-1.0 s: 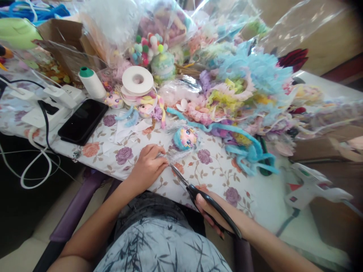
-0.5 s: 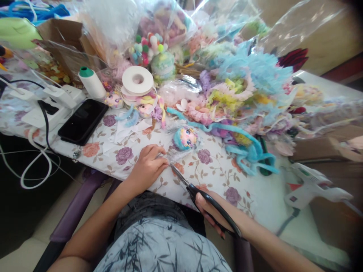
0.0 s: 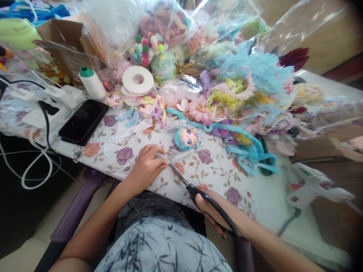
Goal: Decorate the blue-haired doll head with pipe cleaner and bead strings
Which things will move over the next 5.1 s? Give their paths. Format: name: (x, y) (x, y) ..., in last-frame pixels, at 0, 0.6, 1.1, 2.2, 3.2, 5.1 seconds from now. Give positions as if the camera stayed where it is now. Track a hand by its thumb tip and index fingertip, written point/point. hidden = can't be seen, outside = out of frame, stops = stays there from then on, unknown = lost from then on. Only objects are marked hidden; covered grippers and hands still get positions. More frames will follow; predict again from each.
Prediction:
left hand: (165, 163)/(166, 166) (147, 145)/(149, 145) (165, 158)/(166, 158) (161, 159)/(163, 161) (168, 161)/(167, 163) (145, 132)/(148, 131)

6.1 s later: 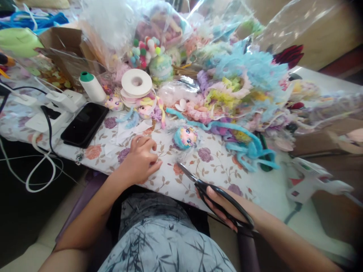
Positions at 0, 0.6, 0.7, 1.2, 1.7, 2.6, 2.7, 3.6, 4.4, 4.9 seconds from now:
black-handled scissors: (208, 191) (213, 188) (213, 188) (208, 186) (207, 192) (198, 187) (198, 187) (207, 191) (203, 191) (223, 184)
left hand: (162, 161)/(154, 168) (175, 155)/(174, 157) (178, 156)/(175, 157) (170, 158)/(170, 155) (168, 158)/(167, 153) (168, 156)/(168, 160) (168, 156)/(169, 160) (150, 149)/(152, 152) (147, 137)/(149, 142) (147, 149)/(160, 143)
right hand: (204, 186)/(212, 206) (212, 182)/(208, 202) (210, 181)/(206, 201) (206, 178)/(208, 201) (207, 189)/(212, 210) (193, 182)/(206, 207) (192, 183)/(206, 206) (207, 189)/(208, 206) (203, 188)/(208, 208) (229, 182)/(218, 199)

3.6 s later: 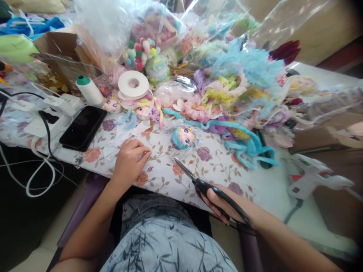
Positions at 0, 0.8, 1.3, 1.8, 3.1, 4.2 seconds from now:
black-handled scissors: (206, 190) (203, 190) (222, 182) (237, 165) (239, 164) (239, 154)
blue-haired doll head: (184, 137) (184, 137) (184, 137) (184, 137) (184, 137) (190, 141)
sheer white ribbon: (174, 152) (174, 152) (174, 152) (174, 152) (174, 152) (171, 140)
left hand: (149, 150)/(150, 153) (145, 138)/(147, 143) (146, 150)/(158, 144) (147, 145)/(148, 144) outside (175, 143)/(181, 128)
right hand: (206, 189)/(208, 205) (202, 187)/(208, 207) (228, 181)/(218, 198) (252, 163)/(225, 172) (250, 162)/(226, 173) (220, 155)/(223, 146)

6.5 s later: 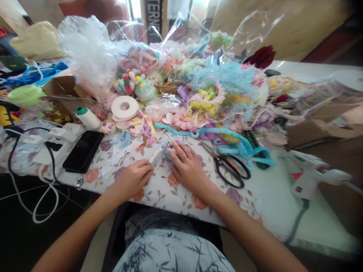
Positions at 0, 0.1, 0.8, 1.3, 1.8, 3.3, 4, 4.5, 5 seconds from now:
sheer white ribbon: (155, 157) (156, 160) (161, 152) (157, 157) (156, 161) hidden (163, 158) (162, 156) (158, 159)
left hand: (151, 170)/(153, 173) (152, 175)/(152, 179) (165, 151)/(167, 142) (150, 168)/(158, 166) (152, 166)/(153, 166) (179, 157)/(188, 152) (174, 152)/(176, 138) (152, 158)/(164, 146) (145, 181)/(152, 178)
right hand: (173, 163)/(168, 151) (173, 163)/(167, 151) (173, 164)/(167, 151) (173, 163)/(167, 151) (173, 163)/(167, 151) (189, 165)/(185, 165) (195, 159)/(197, 157) (186, 165)/(190, 163) (190, 192)/(186, 194)

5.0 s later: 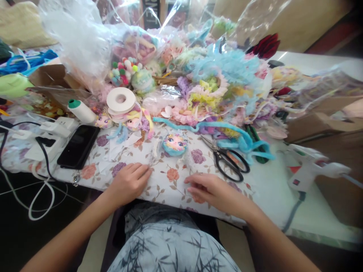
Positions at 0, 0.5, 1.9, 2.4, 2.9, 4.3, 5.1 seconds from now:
black-handled scissors: (223, 156) (222, 157) hidden (189, 175) (179, 169) (174, 167) (178, 169)
left hand: (144, 176)/(151, 173) (156, 155)/(153, 148) (153, 155)/(152, 155) (150, 154)/(150, 154) (150, 154)/(152, 156) (149, 154)/(151, 157) (134, 164)/(136, 166)
right hand: (190, 187)/(186, 188) (230, 165)/(230, 159) unknown

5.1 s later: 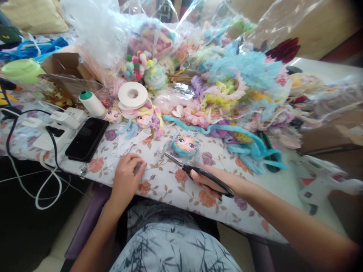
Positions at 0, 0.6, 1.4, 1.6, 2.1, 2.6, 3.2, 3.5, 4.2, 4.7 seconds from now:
black-handled scissors: (194, 172) (195, 181) (188, 176) (186, 175) (181, 172) stops
sheer white ribbon: (168, 149) (168, 149) (163, 154) stops
left hand: (143, 162)/(145, 164) (141, 150)/(143, 149) (156, 158)/(156, 158) stops
right hand: (187, 172)/(202, 184) (192, 178)/(202, 196) (182, 169)/(191, 190) (179, 170)/(189, 190) (171, 172)/(186, 186) (169, 172)/(189, 187) (173, 166)/(182, 182) (172, 170)/(182, 184) (172, 170)/(181, 183) (172, 172)/(194, 188)

